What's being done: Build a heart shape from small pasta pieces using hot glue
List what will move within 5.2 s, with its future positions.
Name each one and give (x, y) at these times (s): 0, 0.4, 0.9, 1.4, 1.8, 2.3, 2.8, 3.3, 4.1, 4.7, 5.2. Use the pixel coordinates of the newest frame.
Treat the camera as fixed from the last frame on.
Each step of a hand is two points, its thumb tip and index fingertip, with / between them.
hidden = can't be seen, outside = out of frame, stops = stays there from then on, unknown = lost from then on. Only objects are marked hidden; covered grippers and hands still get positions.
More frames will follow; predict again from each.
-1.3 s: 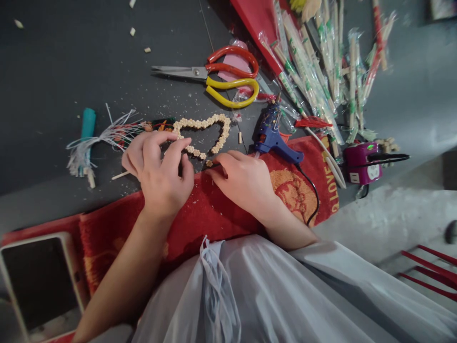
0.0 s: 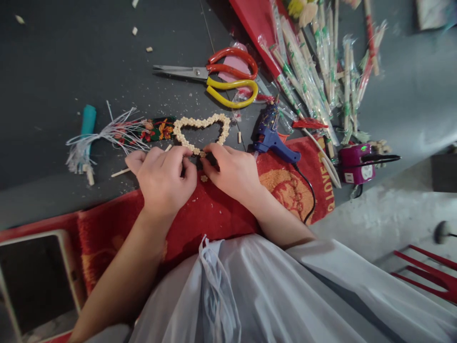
left hand: (181, 159)/(191, 157) (183, 161)/(192, 160) (183, 161)/(193, 160) (184, 163)/(195, 161) (184, 163)/(196, 161) (185, 162)/(196, 160) (185, 162)/(196, 160) (186, 163)/(196, 160) (186, 163)/(197, 161) (185, 163)/(197, 162) (185, 155)/(194, 143)

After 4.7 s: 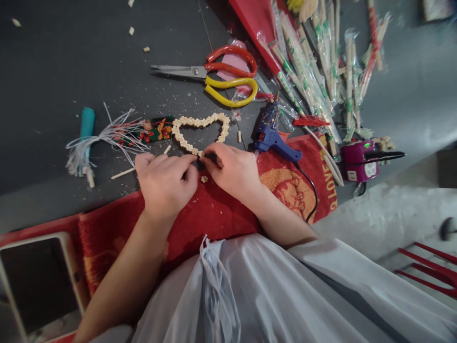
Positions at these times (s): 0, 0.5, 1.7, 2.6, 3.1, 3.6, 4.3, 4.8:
small flower-shaped pasta piece: (201, 153) (206, 157) (200, 153) (205, 161) (206, 163) (207, 163) (197, 153) (201, 155)
left hand: (185, 164)/(196, 162) (185, 155)/(194, 143) (190, 155)/(197, 146) (202, 165)/(206, 158) (202, 172)/(202, 158) (207, 169)/(209, 164) (200, 156)/(192, 149) (207, 162)/(197, 148)
right hand: (204, 158)/(203, 156) (210, 161)/(210, 159) (203, 158)/(204, 155) (206, 165)/(208, 166) (205, 172)/(202, 165) (209, 172)/(205, 164) (250, 138)/(249, 150) (267, 147)/(273, 132)

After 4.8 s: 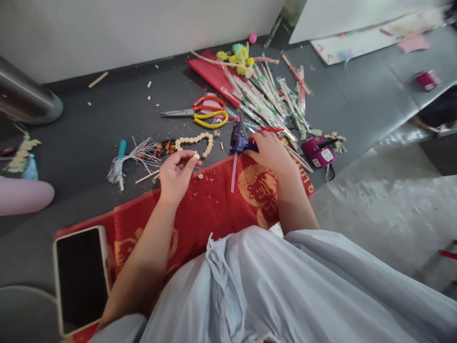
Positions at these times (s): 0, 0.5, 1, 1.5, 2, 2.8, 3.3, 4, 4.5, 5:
blue hot glue gun: (241, 142) (272, 131) (244, 153) (241, 154) (242, 154) (242, 154) (242, 154) (250, 149) stops
left hand: (200, 156)/(194, 154) (201, 157)/(195, 154) (196, 158)/(193, 153) (198, 159)/(196, 154) (200, 161)/(198, 155) (201, 160)/(198, 155) (201, 161)/(198, 156) (201, 159)/(194, 155) (203, 160)/(196, 156) (209, 165)/(200, 161)
right hand: (245, 152)/(248, 142) (268, 135)/(258, 138) (251, 159)/(239, 177) (248, 161)/(235, 177) (247, 160)/(242, 182) (248, 159)/(239, 179) (248, 160)/(241, 179) (254, 158)/(255, 147) (216, 159)/(214, 159) (206, 159)/(203, 162)

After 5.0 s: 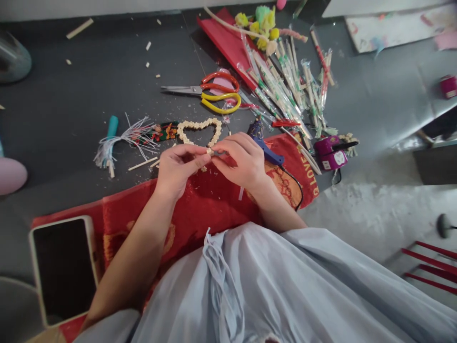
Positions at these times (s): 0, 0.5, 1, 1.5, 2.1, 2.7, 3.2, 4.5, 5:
small flower-shaped pasta piece: (210, 152) (209, 152) (198, 148) (199, 150) stops
left hand: (219, 159)/(206, 152) (193, 150)/(195, 142) (191, 151)/(199, 140) (194, 150)/(202, 146) (191, 149)/(202, 145) (195, 149)/(202, 146) (196, 148)/(201, 146) (178, 148)/(188, 137) (183, 150)/(190, 147)
right hand: (214, 151)/(210, 154) (210, 151)/(209, 154) (202, 152)/(204, 154) stops

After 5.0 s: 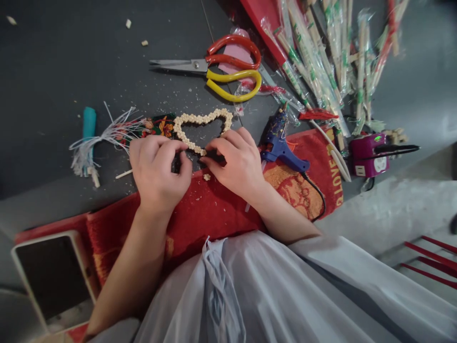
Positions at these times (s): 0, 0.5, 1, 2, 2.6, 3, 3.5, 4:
left hand: (180, 154)/(189, 150) (189, 153)/(196, 148) (192, 154)/(202, 145) (192, 154)/(200, 141) (190, 151)/(199, 143) (191, 151)/(198, 142) (186, 153)/(193, 140) (190, 163)/(199, 162)
right hand: (203, 153)/(205, 153) (204, 152)/(205, 156) (206, 150)/(205, 156) (206, 151)/(205, 156) (205, 148)/(205, 155) (206, 148)/(206, 155) (234, 140)/(232, 147) (229, 157)/(214, 149)

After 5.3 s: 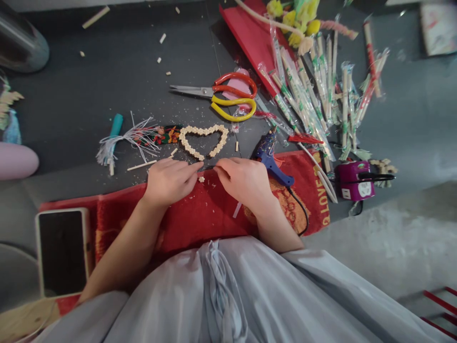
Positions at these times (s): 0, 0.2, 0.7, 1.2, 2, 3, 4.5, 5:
right hand: (218, 167)/(218, 172) (218, 166)/(218, 164) (218, 160)/(208, 151) (219, 160)/(210, 154) (219, 161)/(210, 151) (219, 161)/(209, 152) (231, 159)/(225, 139) (227, 163)/(217, 152)

